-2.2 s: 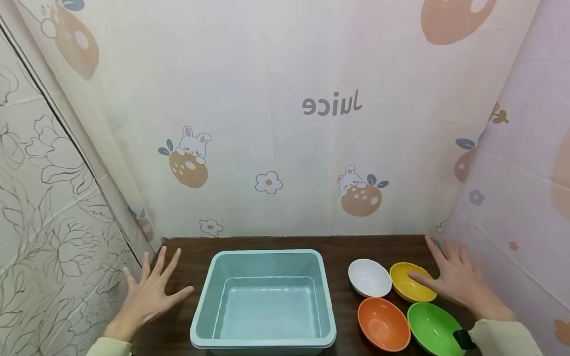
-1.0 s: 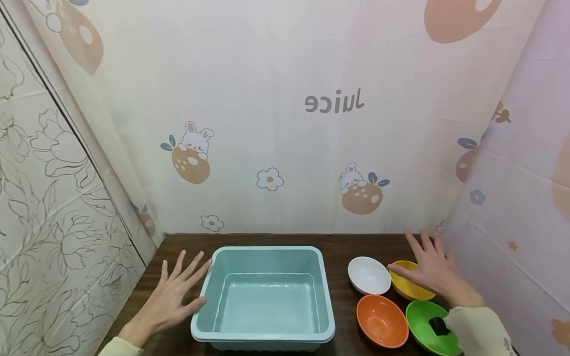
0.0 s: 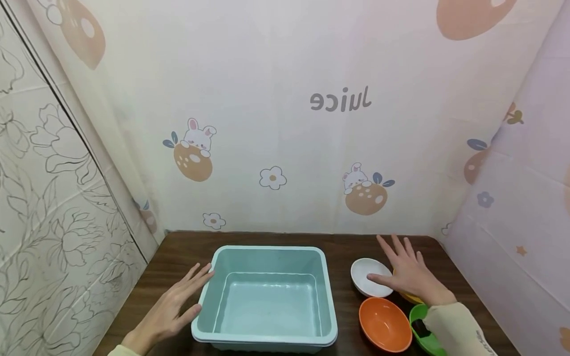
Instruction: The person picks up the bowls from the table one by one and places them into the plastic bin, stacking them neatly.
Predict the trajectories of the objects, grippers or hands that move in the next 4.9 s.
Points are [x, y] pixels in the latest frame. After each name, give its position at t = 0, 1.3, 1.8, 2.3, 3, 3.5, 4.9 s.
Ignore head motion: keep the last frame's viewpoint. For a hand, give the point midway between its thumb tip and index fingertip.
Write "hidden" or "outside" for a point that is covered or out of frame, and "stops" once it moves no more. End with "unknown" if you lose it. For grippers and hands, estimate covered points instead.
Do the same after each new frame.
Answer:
white bowl: [371, 277] [371, 277] [371, 277] [371, 277] [366, 277] [362, 269] [336, 237]
right hand: [383, 257] [361, 276] [361, 279] [361, 283] [360, 280] [358, 271] [331, 241]

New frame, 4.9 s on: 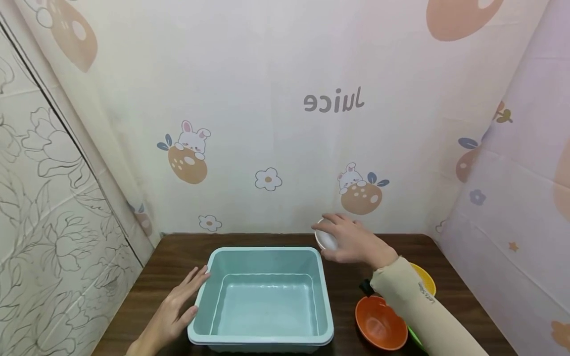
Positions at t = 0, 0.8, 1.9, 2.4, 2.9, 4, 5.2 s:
white bowl: [332, 236] [292, 250] [253, 279] [245, 294] stops
right hand: [327, 241] [286, 257] [247, 290] [239, 305] [239, 312] stops

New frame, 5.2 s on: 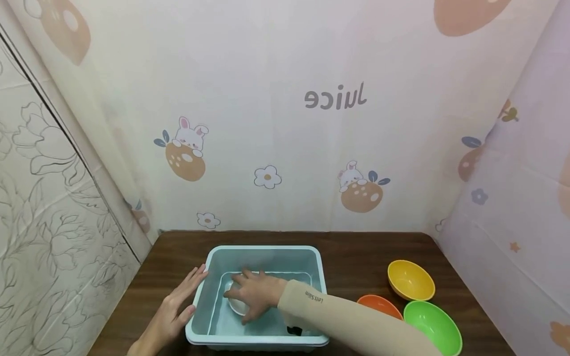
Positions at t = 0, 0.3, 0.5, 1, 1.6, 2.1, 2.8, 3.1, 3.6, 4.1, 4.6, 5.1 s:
right hand: [239, 313] [238, 314] [238, 315] [238, 310] [255, 278] [313, 240] [374, 243] [390, 249] [400, 266] [400, 275] stops

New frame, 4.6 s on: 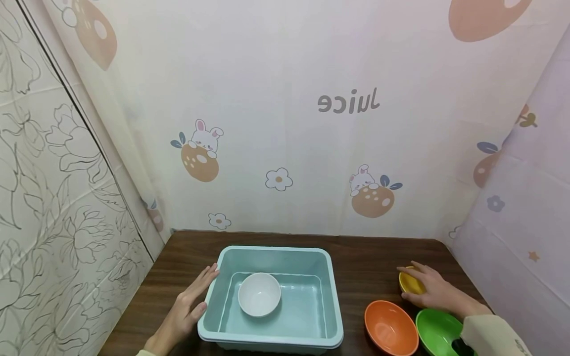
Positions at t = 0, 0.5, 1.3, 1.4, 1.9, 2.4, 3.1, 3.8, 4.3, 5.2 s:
yellow bowl: [418, 285] [419, 285] [408, 275] [406, 272] [390, 256] [374, 247] [349, 237] [324, 238] [301, 246] [264, 271]
right hand: [412, 284] [412, 284] [404, 274] [402, 271] [386, 260] [370, 251] [344, 244] [317, 246] [293, 257] [257, 282]

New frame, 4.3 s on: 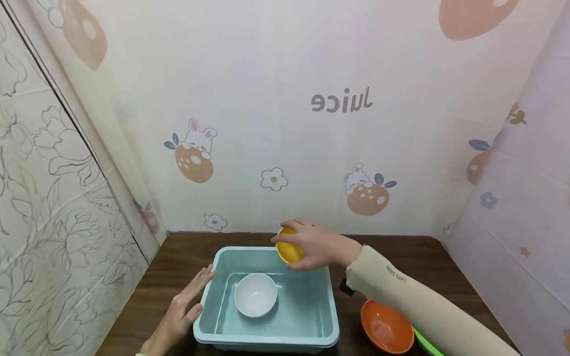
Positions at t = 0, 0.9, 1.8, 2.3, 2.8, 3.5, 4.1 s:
yellow bowl: [295, 246] [259, 270] [250, 286] [251, 292] stops
right hand: [288, 257] [252, 283] [242, 300] [244, 304] stops

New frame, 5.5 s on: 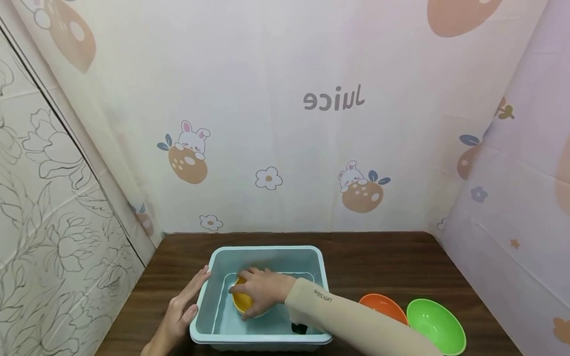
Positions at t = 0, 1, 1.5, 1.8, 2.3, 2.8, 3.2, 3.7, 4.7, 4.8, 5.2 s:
right hand: [243, 308] [239, 295] [247, 279] [265, 269] [306, 263] [347, 265] [359, 275] [360, 295] [366, 322] [366, 325] [367, 328]

